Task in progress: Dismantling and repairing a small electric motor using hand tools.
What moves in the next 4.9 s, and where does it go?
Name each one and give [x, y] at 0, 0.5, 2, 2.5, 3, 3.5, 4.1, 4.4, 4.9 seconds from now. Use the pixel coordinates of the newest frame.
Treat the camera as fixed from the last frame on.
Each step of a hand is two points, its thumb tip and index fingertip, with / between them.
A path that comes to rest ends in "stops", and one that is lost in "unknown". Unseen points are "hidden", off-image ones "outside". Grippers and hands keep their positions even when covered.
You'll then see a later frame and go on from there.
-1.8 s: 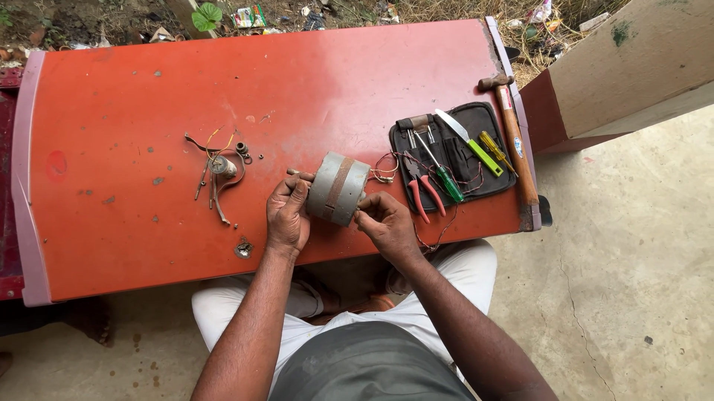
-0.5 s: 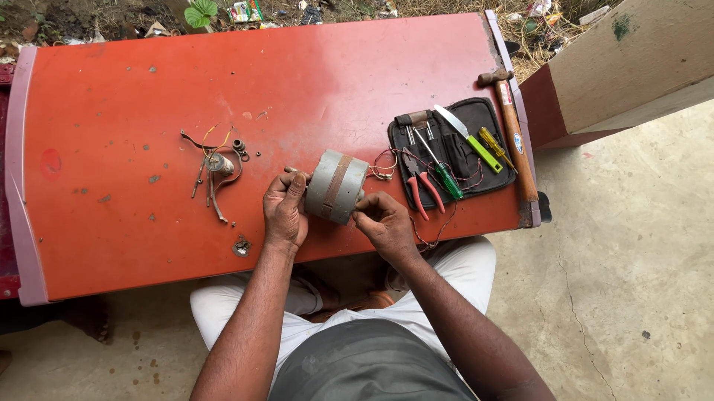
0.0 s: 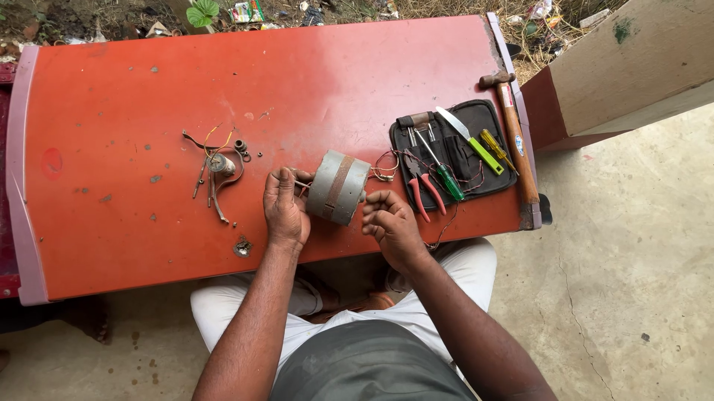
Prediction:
grey electric motor body: [334, 186] [335, 186] [334, 189] [338, 190] [351, 193] [330, 198] [330, 190] [337, 188] [341, 194]
grey motor end cover: [353, 192] [354, 193] [353, 195] [356, 193] [368, 198] [359, 197] [351, 196] [355, 194] [355, 200]
long metal bolt: [301, 184] [295, 181] [162, 194] stops
left hand: [284, 171]/[295, 177] [258, 163]/[273, 169] [274, 212]/[255, 202] [354, 223]/[311, 181] [346, 218]/[301, 179] [359, 224]/[308, 187] [333, 215]/[315, 170] [336, 224]/[314, 167] [336, 234]/[349, 175]
right hand: [371, 214]/[370, 199] [342, 225]/[354, 173] [343, 227]/[356, 174] [373, 211]/[367, 196] [233, 205]/[230, 199] [326, 166]/[319, 155] [339, 236]/[364, 161] [342, 232]/[369, 156] [358, 235]/[389, 169]

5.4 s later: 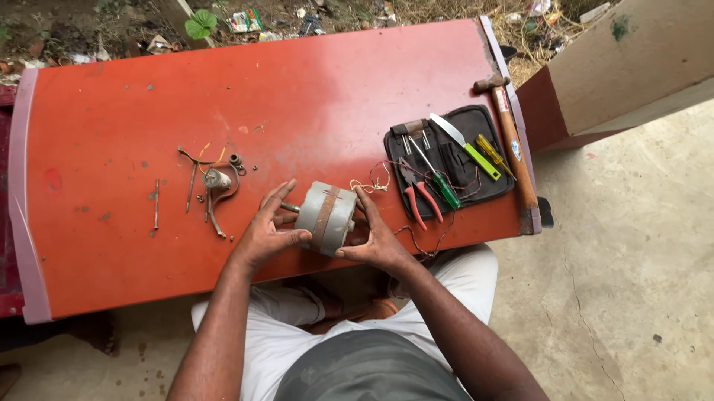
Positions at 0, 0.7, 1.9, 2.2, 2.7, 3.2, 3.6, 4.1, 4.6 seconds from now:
grey motor end cover: [340, 223] [350, 211] stops
left hand: [313, 239]/[293, 182] [334, 249]/[299, 193] [326, 259]/[321, 184] stops
right hand: [337, 256]/[359, 185] [349, 249]/[354, 183] stops

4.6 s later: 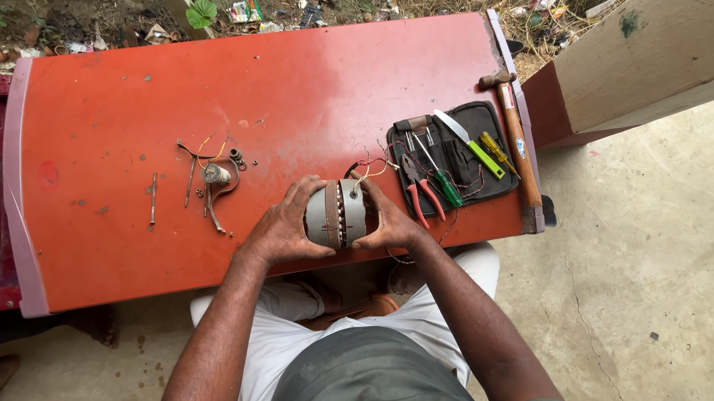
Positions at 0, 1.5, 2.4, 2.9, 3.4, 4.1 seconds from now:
grey electric motor body: [324, 215] [322, 214] [313, 210] [306, 210] [303, 210] [314, 181]
grey motor end cover: [355, 212] [360, 208] [364, 208] [362, 210] [358, 209] [373, 192]
left hand: [329, 256]/[322, 179] [335, 257]/[330, 182] [321, 253]/[307, 177] [313, 252]/[296, 179] [310, 251]/[294, 183] [323, 221]/[301, 157]
right hand: [354, 248]/[356, 170] [360, 244]/[363, 166] [367, 244]/[368, 169] [368, 244]/[365, 170] [365, 241]/[363, 170] [376, 224]/[382, 155]

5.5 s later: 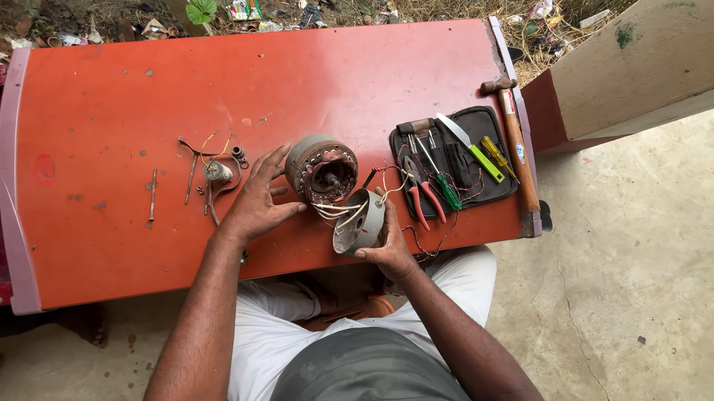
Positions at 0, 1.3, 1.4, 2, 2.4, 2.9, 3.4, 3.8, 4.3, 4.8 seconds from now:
grey motor end cover: [359, 223] [354, 242] [355, 243] [354, 244] [356, 241] [368, 231] [358, 232] [344, 234] [342, 240] [327, 240]
twisted red and black wire: [435, 239] [435, 239] [435, 239] [435, 239] [435, 239] [435, 239] [435, 239] [438, 249] [444, 244] [450, 231]
left hand: [306, 209]/[291, 143] [332, 226]/[335, 223] [332, 226]/[335, 224] [334, 225]/[337, 223] [333, 223]/[338, 222] [318, 220]/[324, 216] [350, 252]/[328, 227] [330, 257]/[326, 238] [308, 262]/[321, 241] [296, 252]/[306, 242]
right hand: [355, 253]/[379, 189] [368, 256]/[363, 210] [370, 256]/[363, 212] [357, 270]/[369, 206] [341, 273]/[375, 202] [358, 259]/[387, 193] [337, 264]/[379, 199] [371, 242]/[383, 211] [383, 217]/[374, 214] [411, 202]/[404, 197]

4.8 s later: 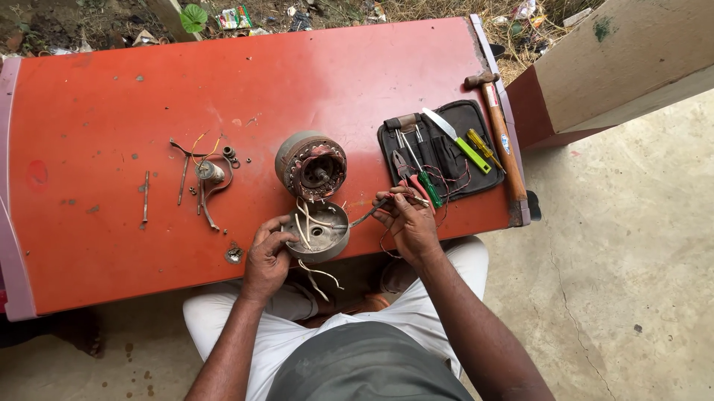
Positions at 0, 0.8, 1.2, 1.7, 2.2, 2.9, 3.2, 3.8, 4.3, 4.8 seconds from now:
red-handled pliers: [407, 179] [407, 179] [407, 179] [407, 179] [406, 182] [405, 175] [405, 176] [410, 152] [444, 190] [444, 252]
twisted red and black wire: [438, 218] [439, 219] [436, 215] [405, 229] [406, 235] [400, 236] [398, 237] [402, 230] stops
left hand: [289, 248]/[298, 237] [290, 245]/[299, 230] [369, 219]/[368, 208] [369, 221]/[369, 217] stops
right hand: [401, 194]/[394, 190] [392, 202]/[385, 200] [389, 209]/[384, 205] [390, 219]/[391, 204] [414, 187]/[412, 179] [399, 200]/[416, 191] [403, 197]/[413, 197] [419, 187]/[416, 179] [443, 192]/[429, 162] [429, 264]/[422, 242]

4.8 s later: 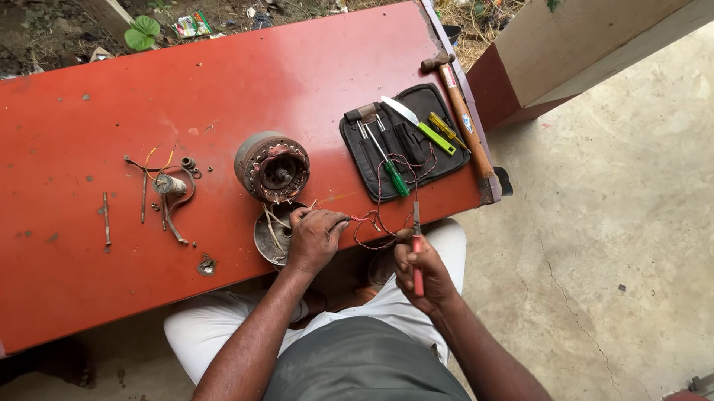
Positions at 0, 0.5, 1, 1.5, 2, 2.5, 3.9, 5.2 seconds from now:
red-handled pliers: [417, 245] [374, 259] [367, 252] [363, 245] [361, 239] [360, 240] [369, 171] [367, 175]
left hand: [346, 223]/[344, 221] [344, 221]/[344, 215] [345, 224]/[340, 222] [347, 228]/[345, 225] [347, 228]/[346, 224] [347, 229]/[347, 225] [335, 238]/[336, 213] [289, 238]/[290, 229]
right hand: [406, 259]/[398, 237] [379, 284]/[362, 250] [368, 279]/[360, 255] [363, 272]/[357, 252] [362, 265]/[360, 254] [351, 262]/[355, 255] [367, 191]/[382, 171] [329, 237]/[339, 237]

